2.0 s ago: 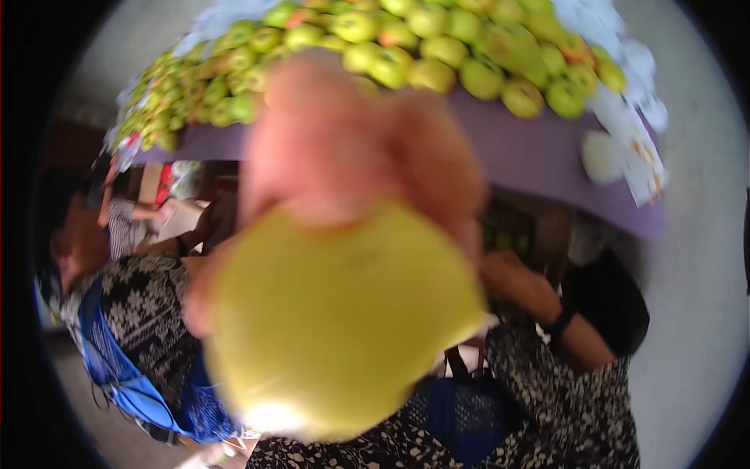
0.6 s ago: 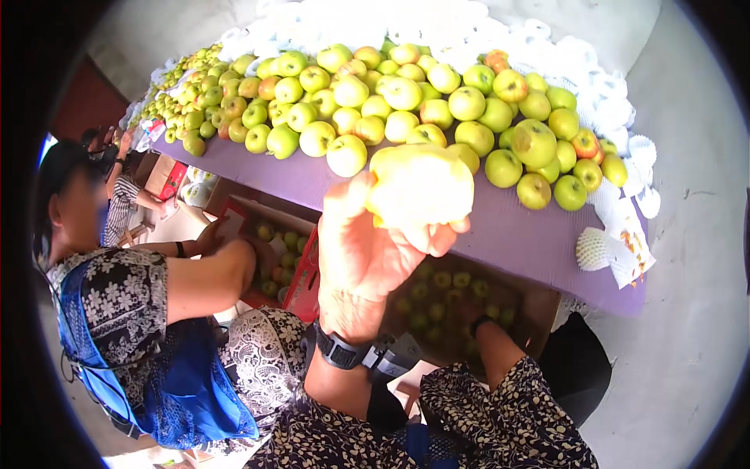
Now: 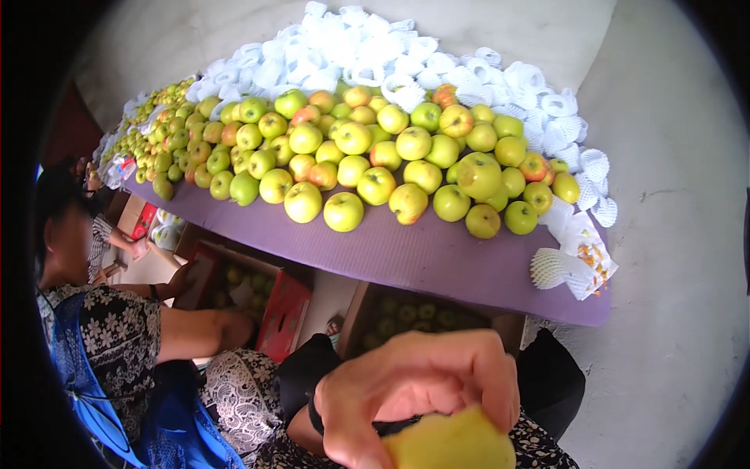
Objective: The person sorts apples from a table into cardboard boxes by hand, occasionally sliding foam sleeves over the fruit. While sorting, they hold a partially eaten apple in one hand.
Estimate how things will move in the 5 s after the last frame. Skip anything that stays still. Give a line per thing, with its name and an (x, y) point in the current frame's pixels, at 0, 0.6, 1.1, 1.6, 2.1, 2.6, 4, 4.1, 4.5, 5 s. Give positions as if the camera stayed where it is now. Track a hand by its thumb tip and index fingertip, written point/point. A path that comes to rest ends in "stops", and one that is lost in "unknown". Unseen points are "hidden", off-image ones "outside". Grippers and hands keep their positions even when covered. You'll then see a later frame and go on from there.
partially eaten apple: (451, 443) hidden hidden hidden hidden (137, 412) (196, 238) (196, 243) (222, 203) (261, 202)
green apple: hidden hidden hidden (418, 352) (408, 351) (390, 281) (342, 116) stops
left hand: outside/(509, 413) outside outside unknown
right hand: (415, 345)/(416, 337) (419, 344)/(414, 338) (415, 353)/(408, 335) (424, 368)/(419, 340) (415, 367)/(410, 332) (402, 308)/(398, 255) (327, 184)/(317, 151) (334, 272)/(325, 243) (460, 346)/(462, 340) (465, 329)/(467, 322)

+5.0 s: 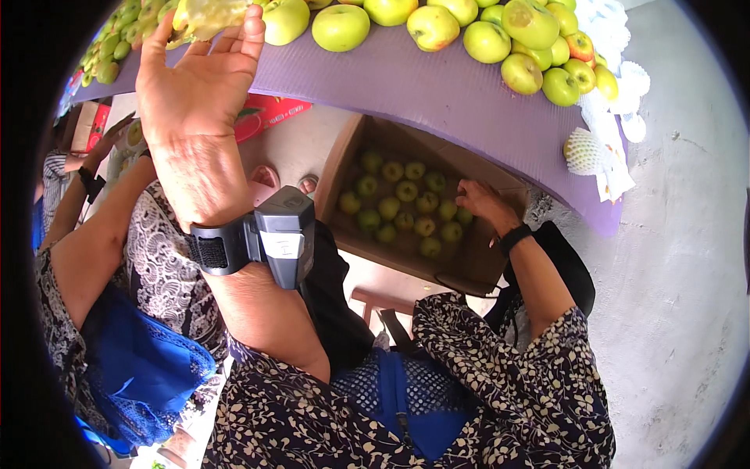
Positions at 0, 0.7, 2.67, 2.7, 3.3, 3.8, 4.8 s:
partially eaten apple: (213, 14) (200, 4) (203, 31) (204, 29) (188, 16) (181, 26) (176, 13)
red-blushed green apple: hidden hidden (411, 213) (411, 215) (403, 173) outside outside
left hand: (165, 29)/(211, 7) (149, 26)/outside (161, 45)/(207, 15) (160, 45)/(209, 13) (140, 45)/outside (137, 53)/(168, 15) (130, 47)/(167, 2)
right hand: (460, 203)/(462, 195) (449, 176)/(453, 158) (409, 229)/(406, 210) (409, 231)/(404, 212) (414, 193)/(402, 139) outside outside

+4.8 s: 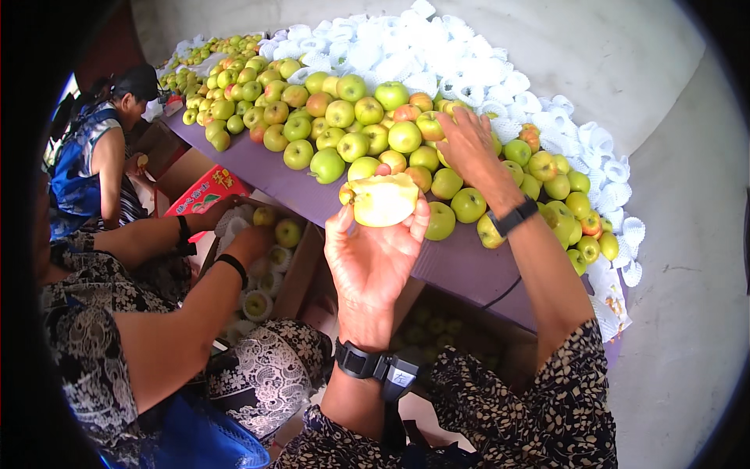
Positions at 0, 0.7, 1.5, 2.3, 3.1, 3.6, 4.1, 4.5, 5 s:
partially eaten apple: (381, 199) (630, 418) hidden hidden (621, 404) (419, 207) (398, 227) (427, 269) (443, 219)
left hand: (344, 204)/(362, 171) (626, 414)/(646, 393) (623, 458)/(635, 462) outside/(625, 452) (606, 424)/(634, 375) (387, 286)/(431, 162) (342, 281)/(406, 189) (405, 297)/(431, 228) (406, 235)/(440, 187)
right hand: (446, 141)/(441, 119) (486, 362)/(483, 339) (464, 370)/(462, 361) (460, 376)/(461, 370) (467, 380)/(466, 373) (486, 375)/(483, 371) (472, 341)/(472, 336) (415, 339)/(427, 321) (427, 333)/(445, 317)

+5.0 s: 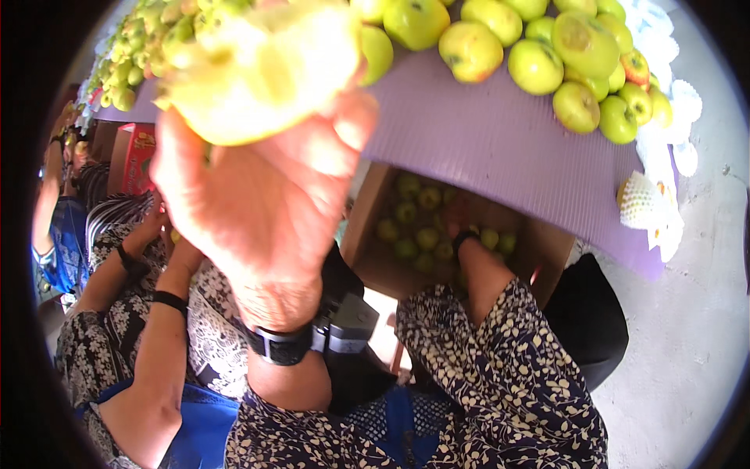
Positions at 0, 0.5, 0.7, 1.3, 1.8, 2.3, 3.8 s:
partially eaten apple: (258, 70) (394, 77) (396, 70) (397, 42) (365, 41) (350, 33) (391, 42)
yellow-green apple: hidden hidden hidden hidden (447, 248) outside outside
left hand: (136, 179)/(239, 13) (296, 98)/(390, 21) (324, 87)/(383, 20) (335, 55)/(392, 16) (309, 36)/(379, 7) (334, 32)/(350, 5) (342, 71)/outside
right hand: (439, 212)/(458, 190) (453, 215)/(473, 199) (453, 214)/(473, 199) (467, 211)/(487, 194) (457, 256)/(455, 223) (518, 0)/outside (534, 218)/(547, 161)

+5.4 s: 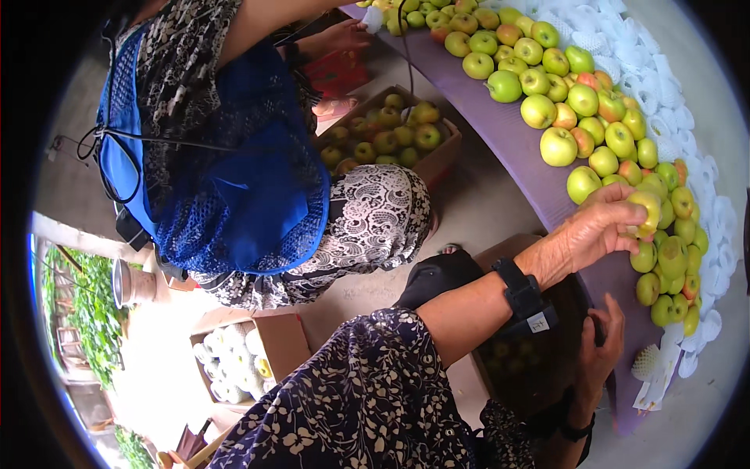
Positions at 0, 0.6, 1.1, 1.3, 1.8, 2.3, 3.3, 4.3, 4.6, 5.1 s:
partially eaten apple: (642, 213) (614, 162) (615, 157) (610, 154) (613, 119) (684, 266) hidden (643, 335) (643, 304) (644, 274)
left hand: (641, 210)/(647, 202) (605, 153)/(624, 152) (607, 145)/(624, 151) (605, 146)/(620, 144) (583, 94)/(616, 102) (661, 186)/(699, 259) (548, 455)/outside (638, 341)/(657, 330) (639, 303)/(650, 310) (639, 266)/(645, 287)
right hand: (592, 323)/(609, 297) (570, 315)/(575, 292) (562, 310)/(563, 289) (552, 310)/(552, 285) (498, 212)/(492, 202) (529, 324)/(533, 306) (532, 344)/(535, 334) unknown

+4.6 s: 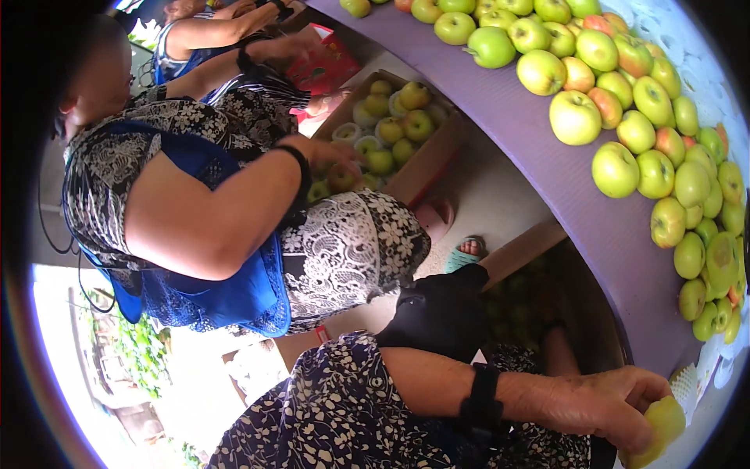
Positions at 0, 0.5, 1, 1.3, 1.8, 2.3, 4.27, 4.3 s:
partially eaten apple: (654, 430) (672, 394) (671, 383) (668, 398) (643, 419) (652, 405) (641, 225) (649, 229)
left hand: (639, 449)/(666, 424) (663, 400)/(671, 397) (678, 388)/(676, 387) (668, 400)/(669, 395) (648, 427)/(656, 407) (640, 417)/(667, 382) (635, 226)/(653, 224) (636, 227)/(653, 226)

